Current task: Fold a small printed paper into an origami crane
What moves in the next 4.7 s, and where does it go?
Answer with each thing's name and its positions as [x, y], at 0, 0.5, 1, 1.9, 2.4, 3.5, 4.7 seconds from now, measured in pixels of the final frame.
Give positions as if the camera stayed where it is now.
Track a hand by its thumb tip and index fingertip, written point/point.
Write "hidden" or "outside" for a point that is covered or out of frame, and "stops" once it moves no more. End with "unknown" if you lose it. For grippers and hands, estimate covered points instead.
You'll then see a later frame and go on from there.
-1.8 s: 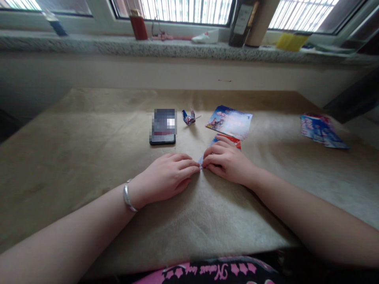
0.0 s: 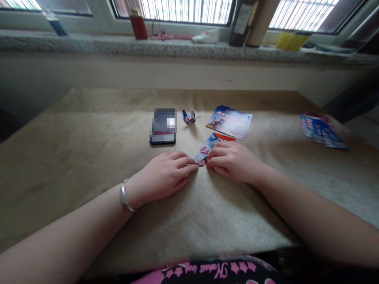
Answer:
left hand: [189, 177]/[199, 169] [189, 175]/[197, 169] [189, 176]/[198, 169] [180, 172]/[192, 171] [180, 172]/[189, 173] [180, 172]/[187, 173] [186, 171]/[190, 170]
right hand: [211, 165]/[208, 168] [216, 164]/[212, 167] [214, 163]/[212, 166] [228, 162]/[226, 166] [230, 163]/[228, 166] [238, 161]/[235, 167] [234, 152]/[233, 154]

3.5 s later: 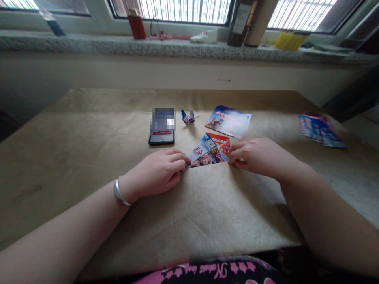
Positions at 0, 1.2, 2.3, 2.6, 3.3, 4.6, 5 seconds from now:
red and blue printed folding paper: [211, 151] [206, 148] [202, 156] [202, 156] [201, 159] [197, 159] [197, 161]
left hand: [178, 171]/[185, 172] [185, 170]/[189, 169] [188, 176]/[201, 165] [189, 177]/[201, 166] [193, 177]/[203, 165] [181, 170]/[189, 158] [175, 168]/[184, 157]
right hand: [237, 159]/[234, 165] [233, 151]/[232, 152] [213, 155]/[209, 145] [217, 149]/[214, 144] [217, 163]/[211, 158] [216, 166]/[206, 161] [221, 167]/[209, 164]

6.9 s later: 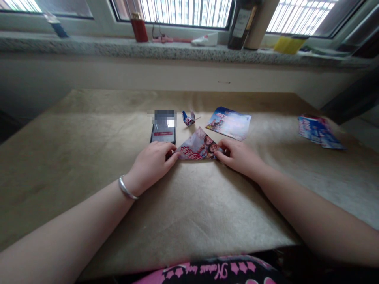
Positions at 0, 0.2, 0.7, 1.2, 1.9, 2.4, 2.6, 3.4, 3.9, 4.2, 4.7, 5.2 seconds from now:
red and blue printed folding paper: [198, 148] [198, 147] [197, 149] [198, 150] [197, 157] [195, 156] [195, 156] [193, 152] stops
left hand: [179, 155]/[175, 155] [180, 154]/[175, 152] [178, 156]/[176, 151] [180, 161]/[178, 152] [180, 166]/[187, 167] [186, 178]/[188, 177] [185, 178]/[184, 179] [190, 187]/[198, 170] [192, 176]/[191, 175] [192, 170]/[191, 174] [186, 163]/[182, 166] [183, 161]/[178, 163]
right hand: [215, 153]/[218, 153] [213, 154]/[214, 148] [217, 154]/[214, 146] [222, 154]/[215, 147] [221, 166]/[218, 169] [217, 169]/[214, 171] [215, 170]/[214, 173] [213, 166]/[210, 170] [210, 169]/[208, 173] [209, 170]/[207, 174] [211, 167]/[206, 167] [210, 165]/[204, 166]

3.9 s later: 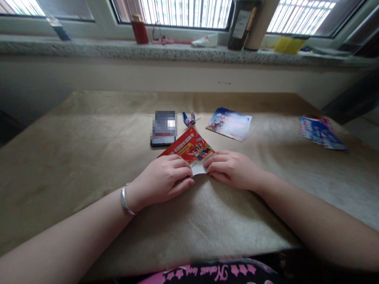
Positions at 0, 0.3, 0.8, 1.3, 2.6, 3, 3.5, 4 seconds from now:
left hand: [193, 180]/[192, 179] [192, 174]/[192, 177] [186, 167]/[183, 169] [184, 164]/[178, 166] [183, 162]/[177, 163] [182, 162]/[177, 162] [190, 173]/[192, 168] [188, 173]/[192, 165]
right hand: [211, 173]/[209, 177] [210, 174]/[208, 177] [211, 170]/[207, 170] [211, 169]/[205, 169] [208, 166]/[200, 166] stops

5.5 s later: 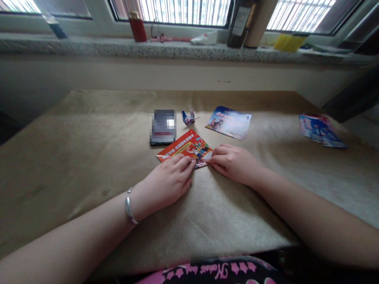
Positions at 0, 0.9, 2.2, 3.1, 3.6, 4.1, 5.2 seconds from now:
left hand: [192, 178]/[196, 163] [197, 184]/[204, 167] [196, 183]/[203, 170] [194, 183]/[202, 170] [194, 184]/[202, 171] [190, 177]/[201, 164] [187, 163]/[182, 166]
right hand: [212, 163]/[210, 165] [212, 165]/[207, 168] [224, 163]/[222, 166] [231, 161]/[229, 167] [221, 160]/[216, 158] [213, 164]/[211, 163] [218, 168]/[216, 171]

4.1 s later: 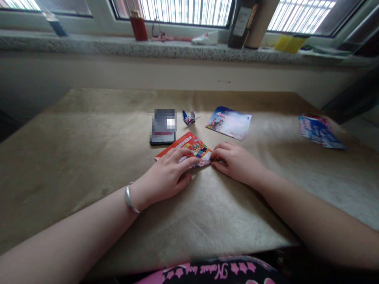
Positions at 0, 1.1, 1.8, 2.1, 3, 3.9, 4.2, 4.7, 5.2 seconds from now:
left hand: [190, 175]/[201, 162] [187, 161]/[182, 164] [185, 158]/[181, 159] [184, 158]/[182, 159] [190, 169]/[194, 161] [189, 170]/[197, 160] [187, 170]/[197, 163] [187, 170]/[200, 164] [187, 170]/[202, 167]
right hand: [213, 163]/[211, 161] [218, 166]/[216, 169] [214, 163]/[210, 164] [214, 162]/[210, 162] [211, 160]/[206, 160] [210, 160]/[204, 160] [211, 161]/[204, 160] [211, 164]/[203, 165] [210, 166]/[204, 168]

